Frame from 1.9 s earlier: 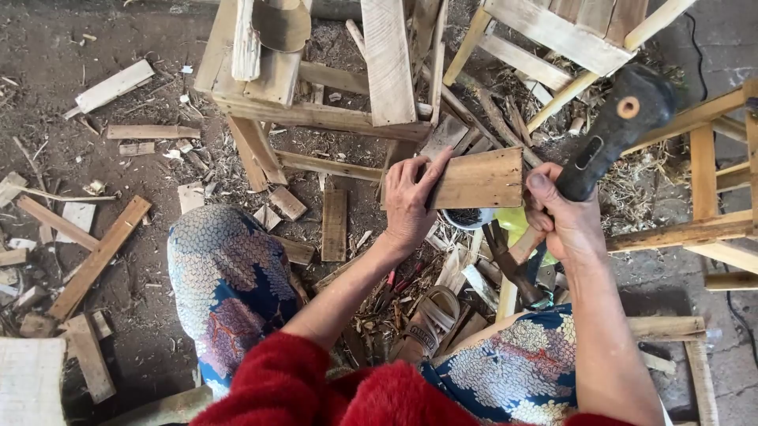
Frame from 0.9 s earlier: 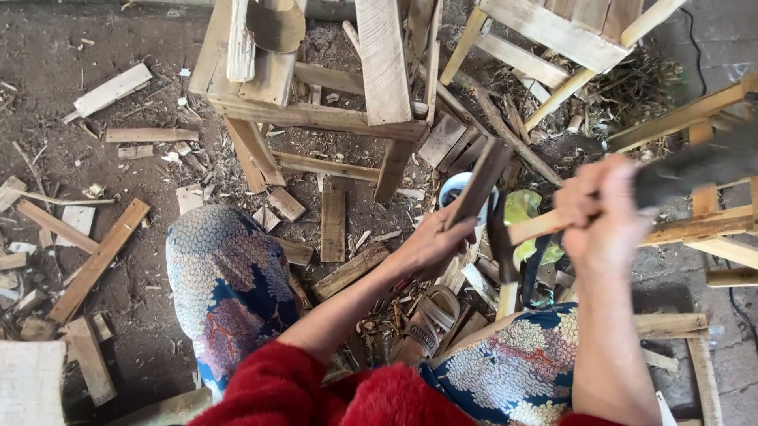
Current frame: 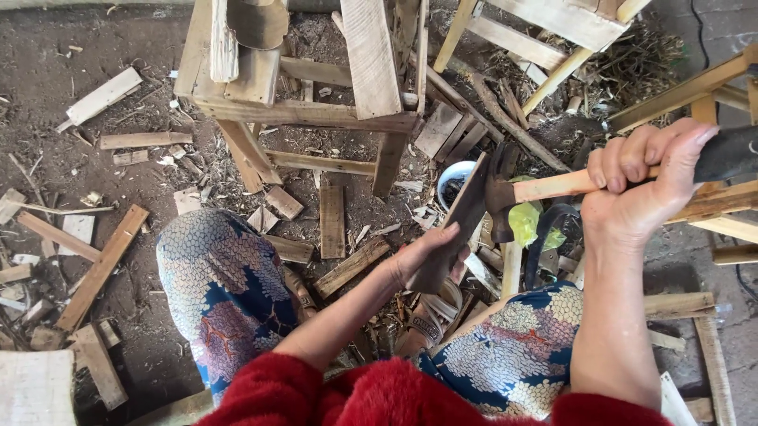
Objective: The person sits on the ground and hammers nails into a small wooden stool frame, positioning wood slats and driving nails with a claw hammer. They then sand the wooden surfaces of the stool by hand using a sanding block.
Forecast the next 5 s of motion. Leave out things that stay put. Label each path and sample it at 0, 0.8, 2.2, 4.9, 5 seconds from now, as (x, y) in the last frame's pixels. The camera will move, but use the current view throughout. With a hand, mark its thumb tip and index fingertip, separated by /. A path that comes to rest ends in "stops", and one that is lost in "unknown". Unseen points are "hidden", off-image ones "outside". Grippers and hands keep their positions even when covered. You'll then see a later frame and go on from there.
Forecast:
claw hammer with black grip: (628, 174) (619, 153) (611, 160) (559, 163) (559, 163)
short wide brown board: (454, 225) (445, 177) (476, 181) (388, 72) (388, 72)
left hand: (457, 229)/(469, 235) (450, 174)/(474, 179) (476, 175)/(490, 182) outside outside
right hand: (714, 135)/(661, 168) (654, 117)/(634, 147) (624, 126)/(612, 159) (546, 124)/(556, 141) (547, 125)/(557, 141)

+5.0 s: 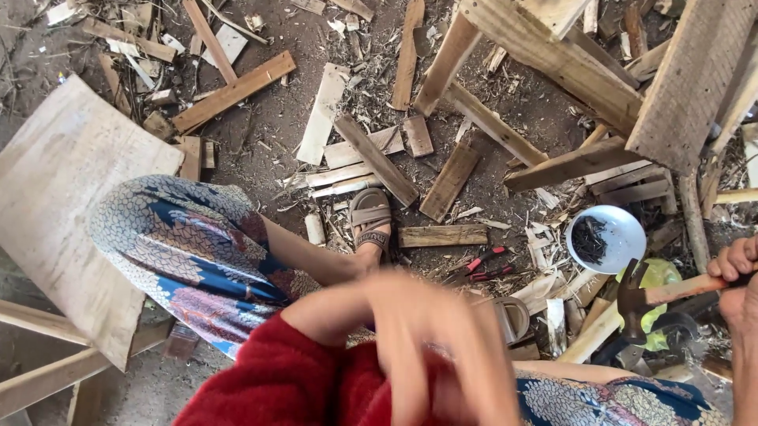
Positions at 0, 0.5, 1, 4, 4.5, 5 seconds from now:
claw hammer with black grip: (737, 278) (730, 285) (738, 312) (742, 320) (725, 307) (664, 316)
long orange-brown plank: (233, 92) (233, 92) (233, 92) outside (498, 78) (667, 106)
grey-brown wooden slat: (375, 160) (375, 157) (350, 134) (357, 137) stops
left hand: (419, 391)/(442, 373) (378, 167)/(366, 156) (372, 126)/(370, 99) (285, 18)/outside (524, 8)/outside outside
right hand: outside/(757, 257) outside/(753, 265) outside outside (722, 272)/(724, 292) (647, 291)/(624, 299)

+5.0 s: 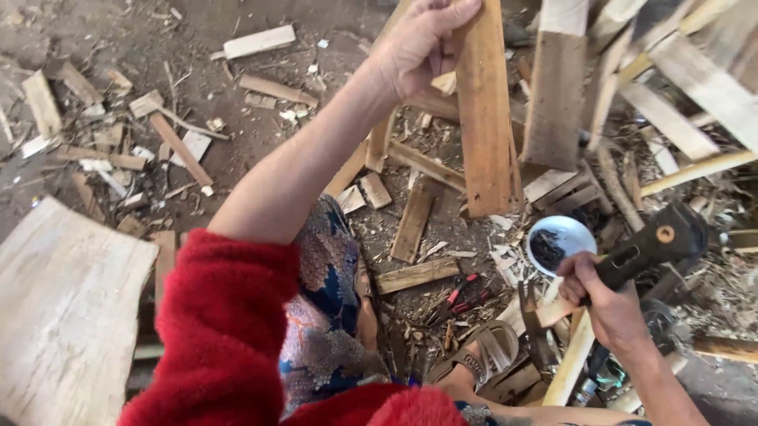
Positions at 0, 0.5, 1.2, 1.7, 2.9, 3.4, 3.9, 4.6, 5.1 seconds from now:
claw hammer with black grip: (598, 279) (589, 244) (596, 251) (596, 276) (658, 252) (675, 251) (682, 245) (622, 250) (741, 263)
long orange-brown plank: (483, 95) (520, 107) (540, 115) (590, 205) (604, 115) (566, 126) (541, 149) (488, 107) (483, 105)
left hand: (474, 9)/(479, 8) (514, 41)/(513, 43) (553, 90)/(555, 98) (575, 206)/(585, 214) (529, 161)/(574, 121) (533, 151)/(570, 97) (538, 156)/(578, 128) (499, 117)/(521, 92) (546, 123)/(564, 90)
right hand: (577, 261)/(563, 273) (578, 234)/(564, 214) (563, 237)/(549, 249) (556, 277)/(550, 288) (655, 226)/(618, 237) (682, 218)/(634, 232) (674, 216)/(674, 231) (616, 233)/(601, 250) outside

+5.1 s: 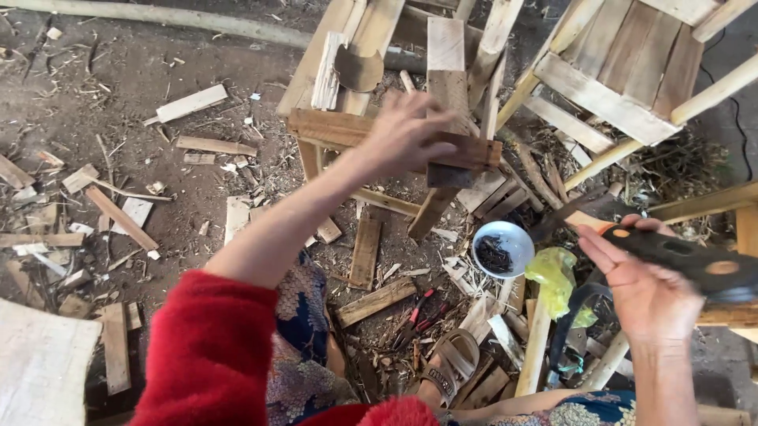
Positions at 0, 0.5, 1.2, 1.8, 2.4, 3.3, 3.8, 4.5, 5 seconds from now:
claw hammer with black grip: (628, 240) (597, 267) (601, 273) (537, 251) (445, 251) (523, 240) (437, 259) (539, 262) (571, 266)
long orange-brown plank: (397, 138) (389, 137) (390, 147) (387, 153) stops
left hand: (453, 145)/(461, 115) (473, 155)/(486, 137) (465, 149)/(466, 148) (440, 175)/(455, 148) (432, 175)/(434, 147) (436, 176)/(443, 142) (438, 171)/(453, 142) (458, 179)/(462, 146) (470, 175)/(472, 148)
right hand: (644, 252)/(642, 224) (602, 283)/(601, 227) (586, 265)/(593, 238) (536, 222)/(523, 217) (438, 212)/(445, 214) (522, 189)/(505, 196) (415, 229)/(428, 228) (536, 221)/(516, 222) (576, 228)/(550, 221)

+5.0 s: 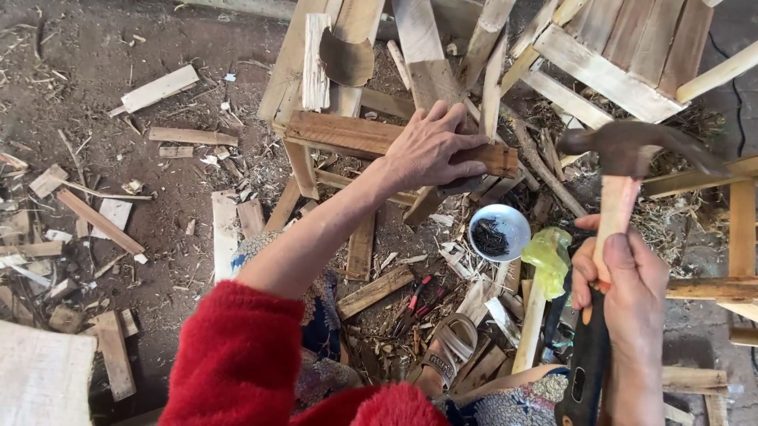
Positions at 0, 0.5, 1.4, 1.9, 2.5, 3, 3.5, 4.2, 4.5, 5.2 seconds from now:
claw hammer with black grip: (604, 272) (576, 265) (598, 238) (559, 244) (489, 255) (504, 253) (591, 258) (586, 269) (612, 271) (573, 256)
long orange-brown plank: (400, 143) (403, 142) (404, 139) (403, 139) (405, 139) (404, 140) (402, 140) (402, 140) (403, 132) (408, 117)
left hand: (487, 167)/(487, 135) (487, 166)/(490, 134) (487, 166)/(489, 133) (486, 163)/(490, 133) (479, 166)/(461, 143) (479, 171)/(460, 147) (487, 166)/(485, 131) (487, 166)/(487, 130) (489, 147)/(483, 110) (479, 100)/(483, 54)
right hand: (613, 234)/(580, 222) (560, 243)/(546, 227) (606, 192)/(577, 183) (537, 195)/(519, 180) (468, 217)/(476, 195) (488, 212)/(491, 194) (595, 211)/(564, 191) (584, 219)/(556, 205) (613, 225)/(636, 172) (532, 243)/(537, 251)

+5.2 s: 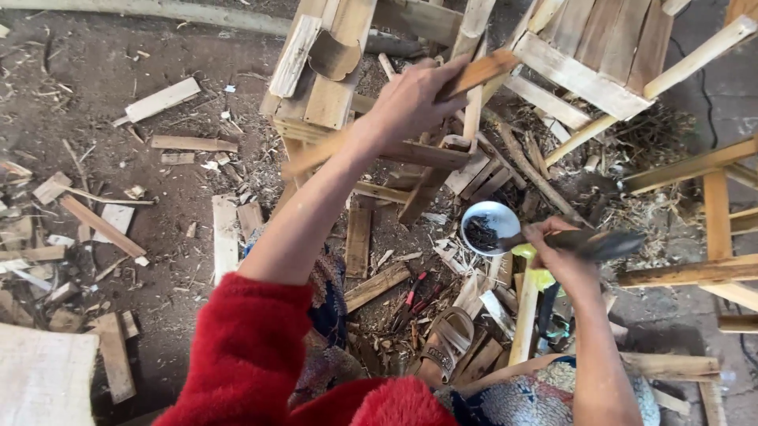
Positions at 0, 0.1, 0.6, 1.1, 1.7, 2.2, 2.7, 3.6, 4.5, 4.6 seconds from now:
claw hammer with black grip: (563, 241) (566, 237) (632, 215) (589, 203) (611, 207) (583, 199) (621, 196) (634, 225) (627, 218) (630, 218)
long orange-brown plank: (400, 114) (425, 124) (422, 216) (417, 226) (415, 220) (414, 231) (437, 251) (471, 261) (473, 230) (476, 227)
left hand: (465, 96)/(467, 53) (479, 108)/(486, 113) (472, 180)/(481, 182) (471, 203)/(476, 205) (459, 185)/(474, 204) (468, 211)/(464, 214) (489, 234)/(499, 233) (490, 230)/(492, 233) (501, 210)/(494, 206) (519, 210)/(501, 194)
right hand: (524, 231)/(529, 239) (538, 223)/(541, 235) (691, 187)/(649, 211) (618, 174)/(590, 203) (663, 184)/(617, 208) (613, 164)/(588, 197) (684, 172)/(639, 196) (671, 202)/(646, 232) (646, 197)/(621, 223) (650, 195)/(625, 222)

